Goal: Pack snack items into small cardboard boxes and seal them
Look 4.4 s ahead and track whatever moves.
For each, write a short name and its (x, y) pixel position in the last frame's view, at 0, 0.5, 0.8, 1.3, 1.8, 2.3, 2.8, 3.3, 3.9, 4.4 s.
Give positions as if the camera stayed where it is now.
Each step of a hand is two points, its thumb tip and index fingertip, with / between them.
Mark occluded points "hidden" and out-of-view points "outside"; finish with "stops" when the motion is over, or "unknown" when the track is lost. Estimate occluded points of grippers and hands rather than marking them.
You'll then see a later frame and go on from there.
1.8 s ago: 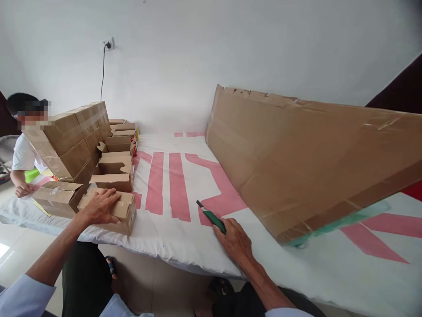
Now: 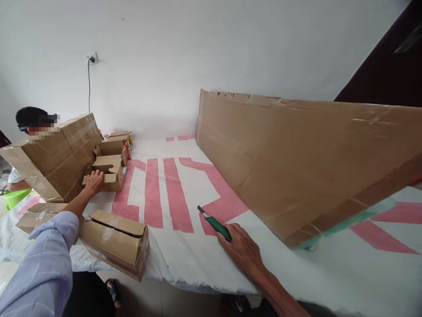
green utility knife: (216, 225) (218, 222) (218, 227) (196, 227) (170, 223) (138, 228) (156, 220) (202, 210) (193, 226) (204, 244)
small open cardboard box: (107, 173) (112, 167) (105, 176) stops
small taped cardboard box: (115, 242) (115, 242) (115, 242) (134, 248) (145, 237) (144, 237) (144, 234) (142, 229) stops
left hand: (103, 186)/(103, 178) (111, 182)/(109, 170) (103, 206)/(101, 204) (109, 228)/(108, 226) (112, 231)/(118, 222) (121, 232)/(125, 223) (122, 231)/(121, 212) (115, 217)/(119, 207) (122, 242)/(120, 206) (126, 230)/(125, 216)
right hand: (220, 232)/(220, 232) (222, 234)/(224, 233) (223, 237)/(224, 234) (199, 236)/(199, 233) (178, 224)/(179, 229) (159, 216)/(163, 223) (172, 209)/(187, 214) (213, 210)/(215, 217) (183, 218)/(184, 207) (166, 222)/(160, 204)

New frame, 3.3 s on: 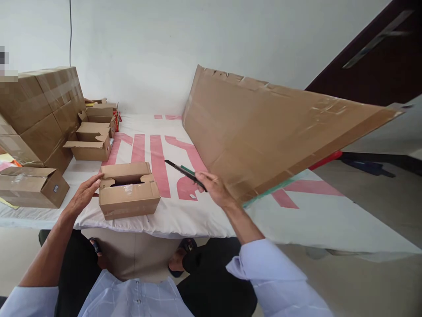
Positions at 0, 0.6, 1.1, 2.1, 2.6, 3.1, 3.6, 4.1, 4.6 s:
green utility knife: (186, 173) (175, 186) (185, 196) stops
left hand: (103, 181)/(106, 174) (110, 203)/(107, 173) (113, 193)/(112, 182) (116, 213)/(105, 182) (114, 209)/(104, 180) (118, 208)/(109, 176) (119, 209)/(113, 177) (117, 209)/(111, 174) (117, 207)/(111, 174)
right hand: (191, 176)/(191, 182) (165, 183)/(166, 175) (150, 186)/(146, 172) (154, 190)/(152, 186) (139, 200)/(139, 195) (136, 200)/(136, 193) (134, 201)/(132, 192) (135, 198)/(129, 186) (133, 188)/(131, 175)

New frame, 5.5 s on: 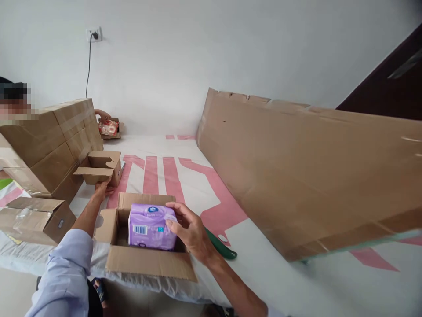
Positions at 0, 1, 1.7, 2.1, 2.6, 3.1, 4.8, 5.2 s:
small open cardboard box: (101, 168) (110, 146) stops
small taped cardboard box: (146, 240) (146, 240) (146, 240) (146, 240) (146, 240) (146, 240) (147, 225) (139, 202)
purple tissue pack: (152, 226) (157, 223) (151, 215) (149, 211) (136, 175) (134, 175) (112, 167) (108, 165)
left hand: (113, 175)/(109, 180) (119, 162)/(117, 158) (134, 201)/(137, 183) (137, 215)/(139, 187) (129, 194)/(130, 173) (127, 190)/(127, 177) (110, 168)/(104, 165) (103, 164)/(99, 160)
right hand: (163, 221)/(164, 208) (169, 225)/(171, 212) (166, 204)/(167, 198) (168, 192)/(164, 191) (149, 181)/(145, 177) (144, 184)/(140, 180) (167, 209)/(165, 214) (158, 189)/(157, 195)

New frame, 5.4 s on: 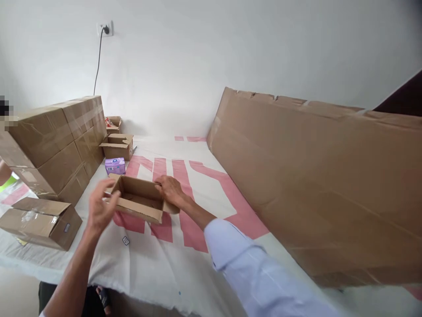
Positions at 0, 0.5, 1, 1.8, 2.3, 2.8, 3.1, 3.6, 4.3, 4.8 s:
green utility knife: (218, 245) (211, 238) (213, 239) (221, 250) (223, 252) (226, 254) (230, 254) (227, 247) (235, 248) (155, 227)
small taped cardboard box: (140, 199) (136, 199) (108, 181) (117, 159) (121, 150) (120, 153) stops
small taped cardboard box: (41, 223) (41, 223) (41, 223) (41, 223) (41, 223) (41, 223) (41, 223) (51, 222) (144, 242) (146, 246)
left hand: (114, 188)/(115, 179) (126, 208)/(133, 199) (102, 196)/(104, 184) unknown
right hand: (157, 185)/(155, 190) (221, 238)/(215, 230) (237, 261)/(233, 250) (235, 263)/(234, 256) unknown

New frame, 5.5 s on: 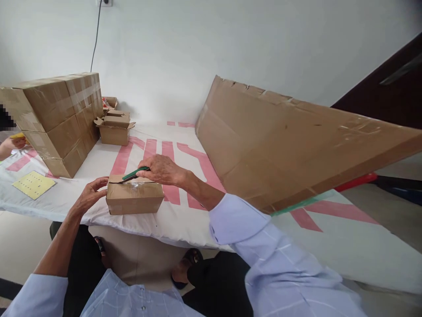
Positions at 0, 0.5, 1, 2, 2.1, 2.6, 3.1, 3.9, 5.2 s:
green utility knife: (134, 173) (161, 171) (199, 195) (198, 201) stops
small taped cardboard box: (134, 195) (133, 194) (135, 190) (138, 190) (138, 189) (139, 189) (142, 193) (147, 195) (147, 195)
green and clear snack bag: hidden hidden (139, 192) (139, 192) (139, 192) (137, 193) (139, 191) (147, 178) (139, 147)
left hand: (113, 190)/(114, 181) (114, 192)/(118, 176) (114, 200)/(116, 171) (111, 179)/(112, 169) (105, 179)/(105, 171) (110, 187)/(115, 179) (129, 199)/(123, 182) (138, 188)/(138, 174) (133, 164)/(133, 156)
right hand: (139, 173)/(143, 178) (161, 171)/(164, 177) (208, 198)/(203, 196) (175, 192)/(176, 185) (176, 188)/(171, 181) (148, 196)/(150, 194) (150, 182)/(151, 188) (149, 179)/(145, 168) (143, 151)/(143, 154)

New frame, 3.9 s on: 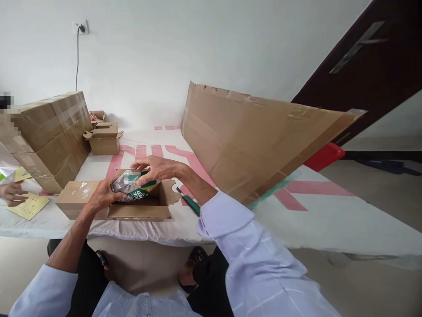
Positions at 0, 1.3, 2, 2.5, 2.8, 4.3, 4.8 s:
small taped cardboard box: (140, 203) (140, 203) (140, 203) (140, 203) (140, 203) (96, 155) (99, 155)
green and clear snack bag: (134, 184) (126, 157) (128, 160) (128, 155) (128, 156) hidden (118, 148)
left hand: (129, 195)/(128, 182) (123, 173)/(123, 166) (124, 176)/(124, 166) (123, 172)/(121, 163) (124, 173)/(122, 164) (89, 168)/(91, 170) (93, 166)/(97, 164)
right hand: (136, 185)/(132, 175) (131, 160)/(132, 162) (133, 166)/(134, 166) (134, 162)/(135, 163) (133, 165)/(131, 161) unknown

